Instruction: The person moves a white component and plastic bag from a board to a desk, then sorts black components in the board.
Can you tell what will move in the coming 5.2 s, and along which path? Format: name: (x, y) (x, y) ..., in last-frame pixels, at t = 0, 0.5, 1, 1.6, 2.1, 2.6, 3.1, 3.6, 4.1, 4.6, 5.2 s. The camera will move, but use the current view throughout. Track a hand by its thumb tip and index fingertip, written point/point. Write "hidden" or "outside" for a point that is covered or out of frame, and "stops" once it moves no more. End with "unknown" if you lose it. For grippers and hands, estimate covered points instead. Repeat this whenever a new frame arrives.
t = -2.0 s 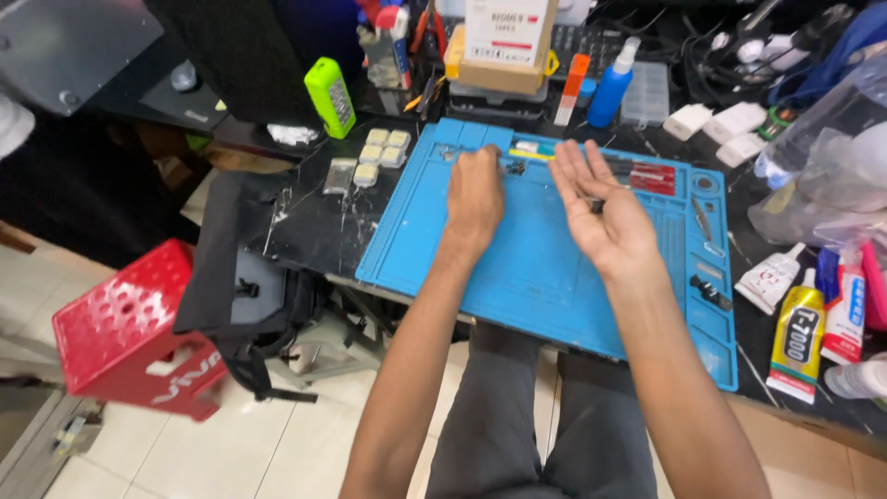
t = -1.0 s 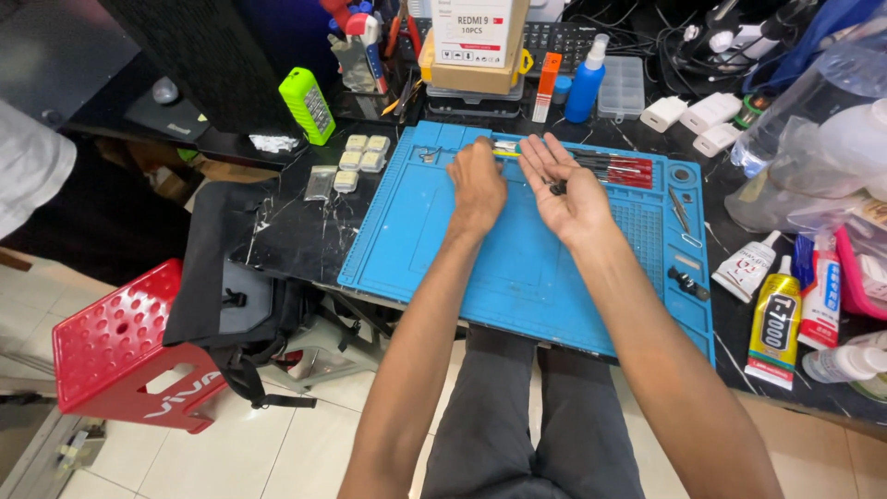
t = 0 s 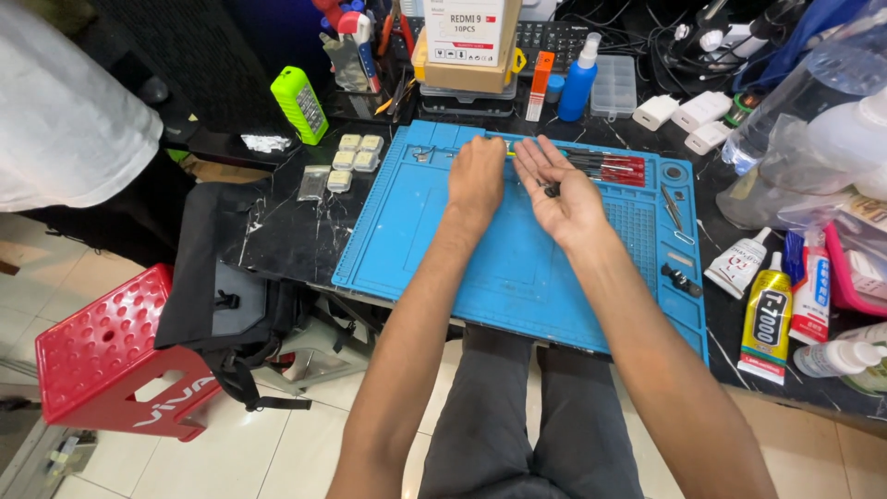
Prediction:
bunch of small black round components: (552, 190) (552, 190) (553, 189) (555, 187) (565, 190) (578, 194) stops
left hand: (485, 166)/(494, 158) (486, 155)/(489, 144) (489, 159)/(494, 151) (484, 156)/(496, 143) (554, 212)/(566, 198) (473, 176)/(479, 157) (482, 175)/(484, 152) (489, 165)/(490, 147) (486, 161)/(494, 143) (484, 178)/(501, 149) (491, 170)/(501, 149)
right hand: (540, 172)/(540, 139) (542, 172)/(543, 141) (542, 171)/(543, 139) (544, 176)/(547, 138) (547, 181)/(534, 142) (581, 159)/(561, 135) (575, 156)/(556, 136) stops

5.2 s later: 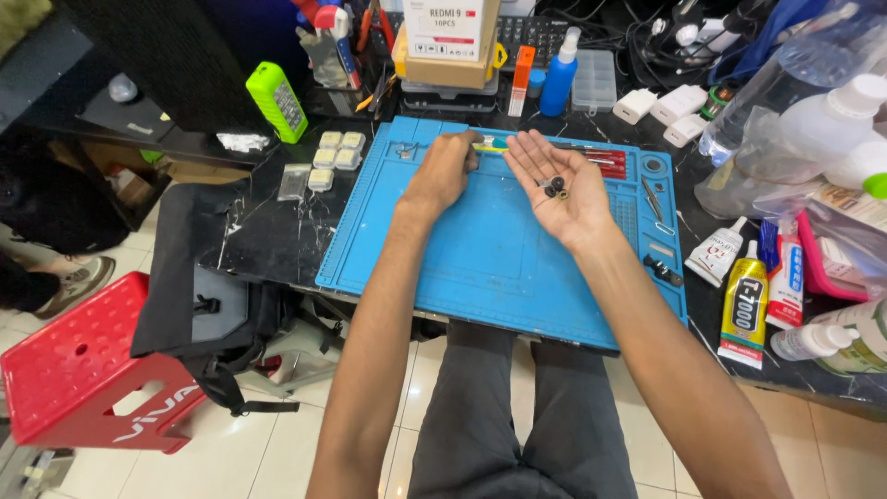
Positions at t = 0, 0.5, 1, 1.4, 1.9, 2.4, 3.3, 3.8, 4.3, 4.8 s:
bunch of small black round components: (554, 187) (555, 190) (556, 189) (543, 216) (575, 234) (566, 184) (565, 187) (562, 187) (561, 192) (576, 194)
left hand: (473, 166)/(482, 144) (461, 172)/(482, 142) (472, 163)/(486, 145) (533, 221)/(538, 196) (471, 197)/(474, 175) (455, 175)/(475, 151) (468, 161)/(476, 142) (464, 167)/(480, 140) (506, 160)/(512, 132) (482, 175)/(489, 157)
right hand: (552, 153)/(533, 134) (551, 155)/(532, 136) (551, 155)/(533, 135) (545, 180)/(516, 157) (570, 198)/(554, 168) (556, 155)/(546, 127) (552, 157)/(540, 128) (549, 158)/(537, 130) (554, 160)/(536, 137) (572, 159)/(552, 136)

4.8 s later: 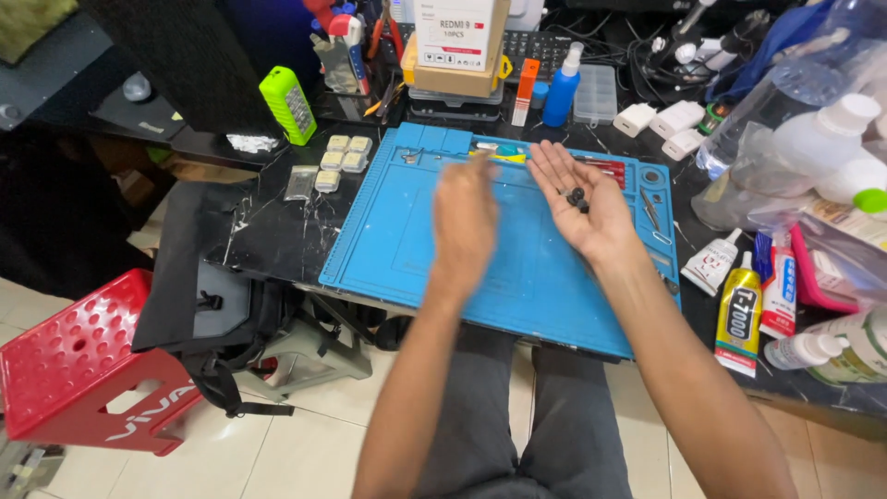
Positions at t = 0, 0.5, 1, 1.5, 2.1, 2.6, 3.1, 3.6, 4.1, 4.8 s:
bunch of small black round components: (578, 201) (579, 200) (580, 199) (579, 199) (578, 200) (590, 204) (603, 209) (603, 203) (616, 229) hidden
left hand: (488, 179)/(495, 163) (473, 164)/(464, 161) (486, 172)/(497, 157) (490, 175)/(490, 160) (487, 181)/(501, 148) (580, 221)/(588, 207) (475, 189)/(503, 155) (490, 178)/(496, 154) (601, 235)/(618, 215) (555, 371)/(543, 348)
right hand: (576, 168)/(556, 145) (575, 164)/(558, 144) (577, 162)/(559, 143) (576, 163)/(559, 145) (576, 164)/(557, 145) (570, 177)/(550, 156) (602, 171)/(581, 150) (604, 168)/(583, 149) (611, 188)/(587, 166) (593, 284)/(613, 333)

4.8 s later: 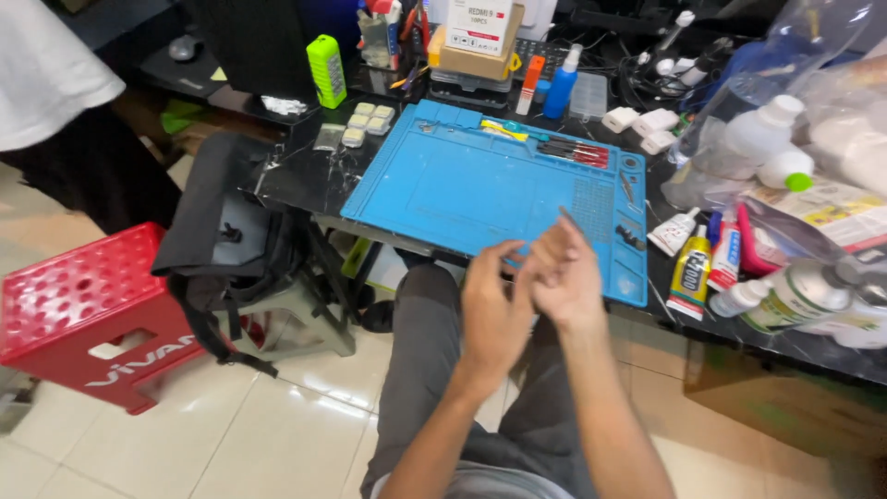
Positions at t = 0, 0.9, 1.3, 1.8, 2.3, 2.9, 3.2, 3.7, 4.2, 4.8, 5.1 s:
left hand: (528, 259)/(519, 245) (275, 150)/(276, 140) (353, 165)/(330, 133) (339, 164)/(329, 135) (336, 164)/(333, 142) (549, 187)/(563, 166) (618, 202)/(636, 192) (615, 199)/(630, 195) (603, 205)/(621, 202) (601, 199)/(620, 195) (604, 200)/(623, 193)
right hand: (562, 215)/(575, 251) (313, 107)/(333, 136) (350, 102)/(367, 115) (411, 114)/(422, 126) (346, 153)/(377, 174) (637, 162)/(646, 177) (677, 189)/(662, 200) (654, 184)/(628, 232) (635, 188)/(609, 234) (646, 183)/(610, 213) (641, 199)/(630, 194)

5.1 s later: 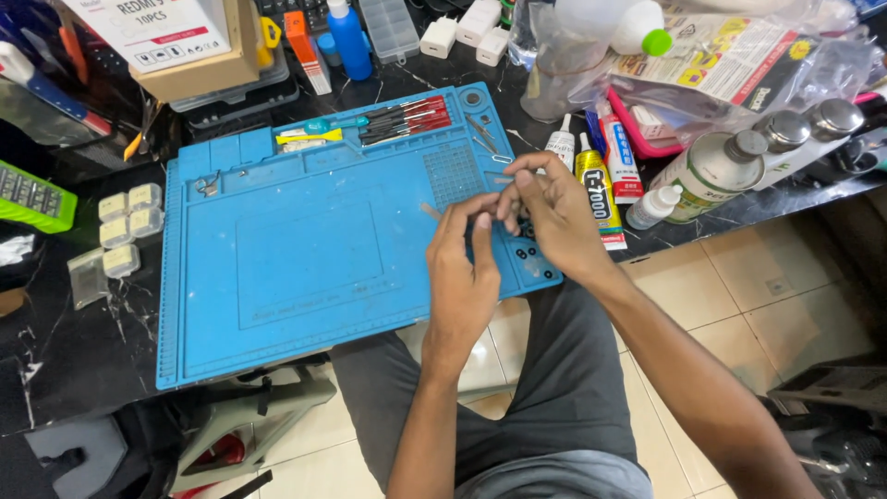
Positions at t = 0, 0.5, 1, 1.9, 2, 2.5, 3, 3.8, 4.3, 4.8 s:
bunch of small black round components: hidden hidden hidden (595, 234) (592, 239) (570, 234) (572, 235) (583, 224) (591, 217) (598, 220)
left hand: (479, 215)/(497, 192) (506, 248)/(500, 213) (503, 250)/(503, 218) (537, 238)/(531, 224) (545, 237)/(534, 215) (535, 249)/(541, 229) (530, 251)/(555, 238) (617, 239)/(626, 232) (528, 227)/(528, 207) (552, 249)/(536, 222)
right hand: (522, 172)/(507, 169) (533, 173)/(521, 159) (528, 219)/(508, 179) (589, 235)/(608, 197) (584, 240)/(600, 201) (564, 235)/(563, 172) (567, 237)/(563, 174) (573, 200)/(569, 168) (601, 166)/(578, 146) (611, 168)/(584, 152)

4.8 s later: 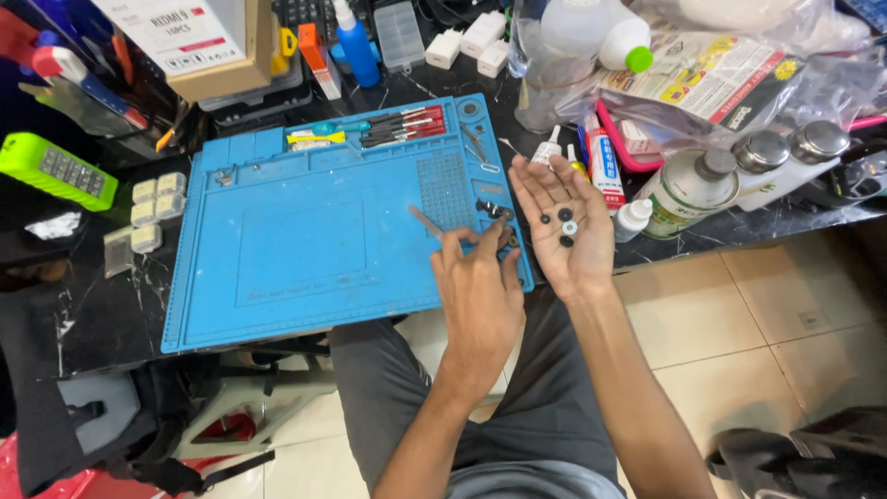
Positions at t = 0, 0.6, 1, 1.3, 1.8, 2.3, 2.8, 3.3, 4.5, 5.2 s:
left hand: (518, 251)/(504, 224) (512, 247)/(505, 219) (499, 247)/(496, 225) (525, 231)/(515, 213) (492, 219)/(488, 200) (502, 251)/(495, 225) (494, 258)/(499, 222) (498, 255)/(502, 215) (491, 232)/(495, 212) (506, 255)/(501, 224)
right hand: (578, 176)/(553, 160) (570, 179)/(543, 164) (567, 179)/(539, 166) (563, 183)/(534, 166) (562, 179)/(541, 160) (582, 177)/(558, 163) (575, 179)/(550, 166) (569, 176)/(539, 166) (565, 184)/(537, 168) (578, 184)/(553, 170)

